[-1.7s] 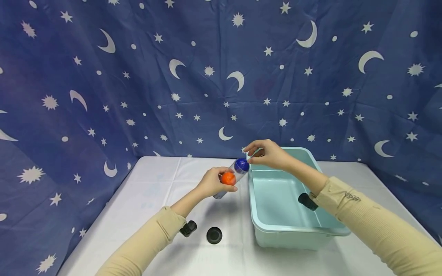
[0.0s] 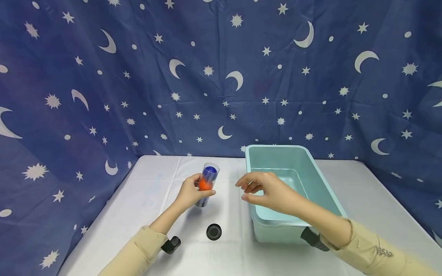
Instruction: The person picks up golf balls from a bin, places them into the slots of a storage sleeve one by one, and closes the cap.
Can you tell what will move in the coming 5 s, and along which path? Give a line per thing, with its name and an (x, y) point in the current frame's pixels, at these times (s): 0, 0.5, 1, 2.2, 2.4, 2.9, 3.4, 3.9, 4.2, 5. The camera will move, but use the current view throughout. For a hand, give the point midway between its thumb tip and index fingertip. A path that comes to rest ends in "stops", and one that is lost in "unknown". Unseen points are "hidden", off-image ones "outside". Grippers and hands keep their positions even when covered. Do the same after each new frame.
clear plastic sleeve with orange ball inside: (207, 185) (199, 190) (194, 197) (192, 202) (193, 201) (195, 198) (200, 196) (203, 194) (207, 193) (212, 190)
blue golf ball: (210, 173) (201, 178) (196, 186) (193, 191) (195, 191) (197, 188) (202, 186) (205, 185) (208, 183) (214, 178)
round black cap: (214, 232) (214, 232) (213, 234) (212, 233) (212, 234) (209, 235) (212, 235) (214, 244) (216, 246) (223, 229)
left hand: (212, 186) (204, 190) (199, 198) (198, 202) (198, 202) (200, 199) (205, 197) (208, 196) (212, 195) (217, 191)
right hand: (239, 194) (217, 229) (207, 240) (206, 234) (205, 237) (208, 236) (213, 238) (213, 247) (216, 250) (219, 232)

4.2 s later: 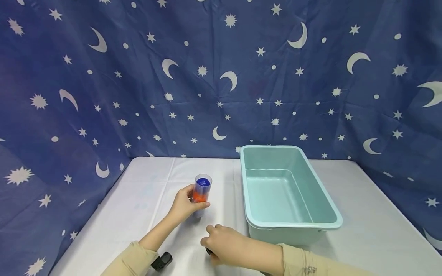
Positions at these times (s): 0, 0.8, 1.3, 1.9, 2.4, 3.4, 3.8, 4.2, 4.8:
clear plastic sleeve with orange ball inside: (201, 195) (207, 192) (211, 187) (217, 188) (218, 191) (216, 186) (216, 186) (216, 187) (219, 188)
blue golf ball: (202, 185) (208, 180) (213, 175) (219, 177) (222, 182) (220, 181) (220, 181) (221, 182) (223, 184)
round black cap: (211, 248) (218, 231) (228, 180) (222, 167) (226, 173) (226, 174) (226, 174) (227, 176) (229, 178)
left hand: (206, 196) (211, 193) (217, 188) (224, 189) (225, 192) (222, 186) stops
right hand: (211, 253) (214, 235) (227, 184) (227, 172) (223, 176) (225, 179) stops

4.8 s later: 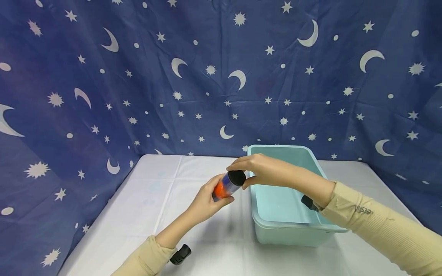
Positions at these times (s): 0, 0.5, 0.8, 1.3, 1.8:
clear plastic sleeve with orange ball inside: (226, 187) (223, 187) (221, 190) (214, 190) (210, 190)
blue golf ball: (230, 183) (226, 182) (223, 185) (215, 183) (211, 185)
round black cap: (237, 177) (230, 173) (225, 176) (216, 174) (211, 176)
left hand: (231, 187) (229, 188) (227, 190) (220, 186) (215, 187)
right hand: (234, 180) (235, 177) (241, 177) (252, 173) (262, 162)

